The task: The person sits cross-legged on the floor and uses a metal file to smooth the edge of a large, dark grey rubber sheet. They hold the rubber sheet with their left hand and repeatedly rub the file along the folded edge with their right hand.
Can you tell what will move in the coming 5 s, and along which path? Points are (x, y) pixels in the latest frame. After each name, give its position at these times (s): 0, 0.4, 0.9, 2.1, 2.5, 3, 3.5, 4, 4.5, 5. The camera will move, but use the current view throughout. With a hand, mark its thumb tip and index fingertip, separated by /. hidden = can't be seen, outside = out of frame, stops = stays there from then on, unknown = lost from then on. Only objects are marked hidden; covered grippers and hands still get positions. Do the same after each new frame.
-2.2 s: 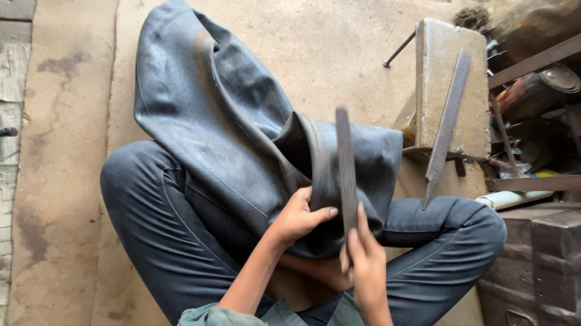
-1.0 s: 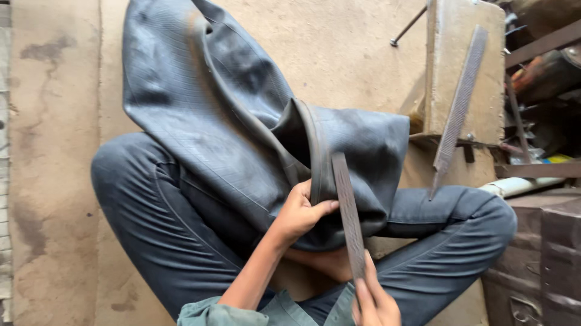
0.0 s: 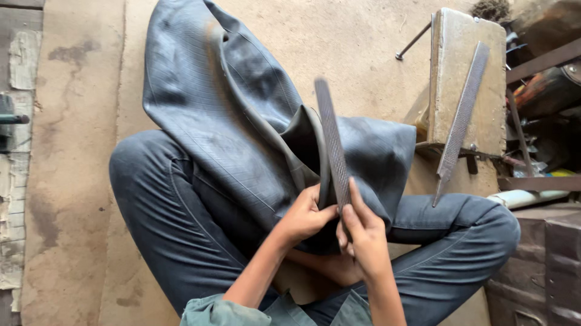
dark metal rasp file: (334, 149) (366, 227) (360, 160) (349, 219) (359, 154) (345, 204) (355, 189) (343, 144) (342, 218) (364, 180)
left hand: (342, 208)/(347, 197) (338, 199)/(345, 182) (339, 201)/(347, 184) (330, 199)/(340, 183) (337, 209)/(348, 189) (332, 198)/(341, 183) (334, 200)/(343, 183) (334, 206)/(344, 190) (330, 186)/(338, 186) (337, 206)/(341, 190)
right hand: (347, 214)/(350, 188) (375, 292)/(380, 262) (364, 222)/(366, 195) (356, 280)/(362, 252) (365, 210)/(361, 185) (346, 265)/(353, 236) (359, 256)/(364, 226) (354, 208)/(362, 177) (351, 277)/(359, 250) (364, 239)/(371, 214)

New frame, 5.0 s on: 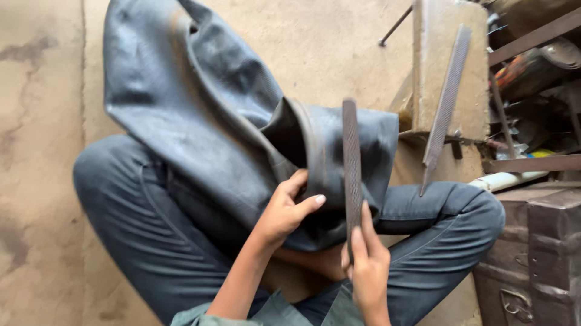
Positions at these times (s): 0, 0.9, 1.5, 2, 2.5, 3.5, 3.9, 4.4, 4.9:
dark metal rasp file: (352, 170) (327, 190) (337, 198) (338, 129) (326, 183) (342, 165) (330, 172) (339, 225) (341, 154)
left hand: (325, 200)/(329, 183) (317, 177)/(326, 170) (318, 182)/(325, 170) (321, 186)/(330, 176) (319, 181)/(326, 174) (321, 185)/(331, 177) (317, 180)/(328, 176) (314, 175)/(325, 171) (320, 183)/(331, 176)
right hand: (355, 231)/(361, 204) (335, 248)/(344, 219) (338, 262)/(350, 233) (339, 197)/(350, 168) (339, 240)/(348, 211) (345, 232)/(352, 204) (335, 237)/(344, 207) (344, 279)/(350, 248) (344, 222)/(349, 194)

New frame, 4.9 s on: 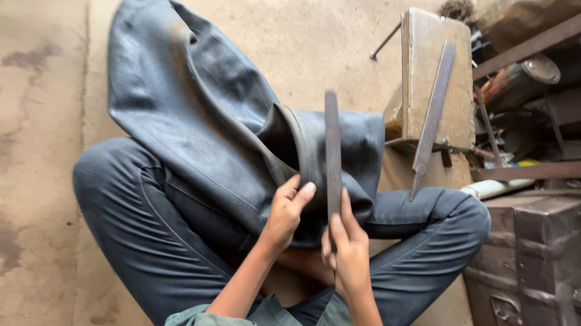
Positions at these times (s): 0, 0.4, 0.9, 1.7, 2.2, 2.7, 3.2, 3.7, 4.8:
dark metal rasp file: (333, 159) (332, 199) (332, 219) (335, 233) (329, 170) (316, 160) (331, 234) (322, 196) (314, 191)
large dark grey rubber sheet: (241, 129) (238, 127) (241, 127) (243, 128) (243, 132) (245, 128) (243, 126) (248, 131) (253, 133)
right hand: (336, 226)/(341, 198) (338, 260)/(345, 231) (341, 281)/(347, 249) (349, 286)/(354, 257) (340, 235)/(343, 207) (327, 226)/(332, 197) (344, 290)/(348, 264) (332, 261)/(336, 230) (314, 246)/(327, 217)

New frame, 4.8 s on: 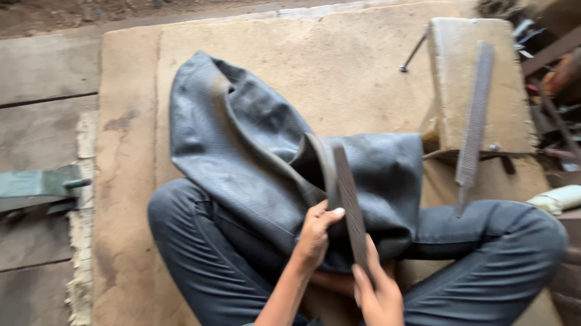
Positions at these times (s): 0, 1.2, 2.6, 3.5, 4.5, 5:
dark metal rasp file: (351, 211) (362, 246) (366, 238) (353, 171) (362, 241) (367, 187)
left hand: (341, 210)/(350, 206) (340, 210)/(352, 202) (341, 204)/(353, 202) (343, 205)/(356, 208) (336, 198)/(350, 208) (339, 202)/(353, 202)
right hand: (356, 268)/(367, 238) (368, 300)/(374, 269) (378, 300)/(382, 273) (360, 230)/(366, 203) (371, 291)/(374, 259) (375, 253)/(378, 226)

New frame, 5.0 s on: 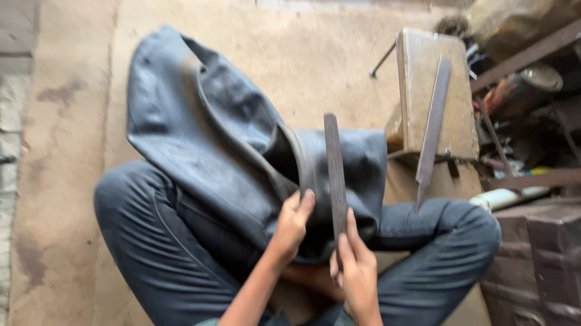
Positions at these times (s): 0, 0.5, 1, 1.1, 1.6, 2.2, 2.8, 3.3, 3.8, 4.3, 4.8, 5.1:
dark metal rasp file: (337, 179) (309, 159) (362, 228) (346, 240) (341, 146) (338, 147) (329, 170) (335, 220) (334, 202) (343, 166) (341, 164) (328, 207)
left hand: (310, 192)/(324, 193) (306, 193)/(318, 193) (326, 218)/(331, 202) (324, 214)/(328, 200) (323, 218)/(330, 200) (325, 217)/(332, 194) (318, 213)/(326, 194) (317, 197)/(326, 194) (315, 192)/(325, 192) (316, 197)/(327, 195) (316, 197)/(328, 196) (312, 196)/(326, 197)
right hand: (340, 244)/(344, 218) (321, 220)/(325, 195) (372, 301)/(376, 273) (360, 307)/(365, 279) (345, 215)/(355, 188) (340, 214)/(348, 187) (325, 237)/(339, 206) (333, 274)/(345, 245) (337, 259)/(350, 230) (336, 225)/(352, 199) (331, 225)/(348, 197) (331, 264)/(344, 234)

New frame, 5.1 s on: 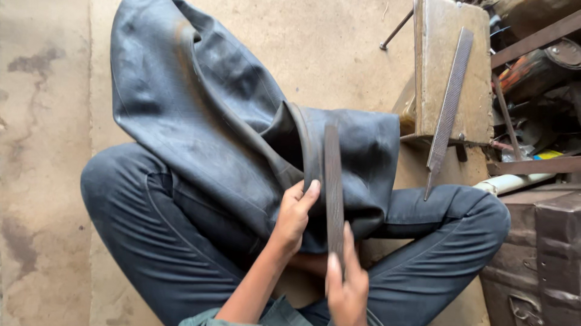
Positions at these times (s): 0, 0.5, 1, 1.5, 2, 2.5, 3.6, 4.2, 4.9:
dark metal rasp file: (334, 195) (347, 148) (343, 153) (335, 195) (337, 223) (347, 168) (334, 200) (334, 219) (333, 214)
right hand: (336, 253)/(350, 223) (339, 216)/(354, 185) (335, 217)/(352, 188) (334, 255)/(350, 226) (341, 281)/(352, 249) (346, 232)/(359, 204) (339, 254)/(353, 227) (337, 278)/(350, 251) (339, 268)/(350, 237)

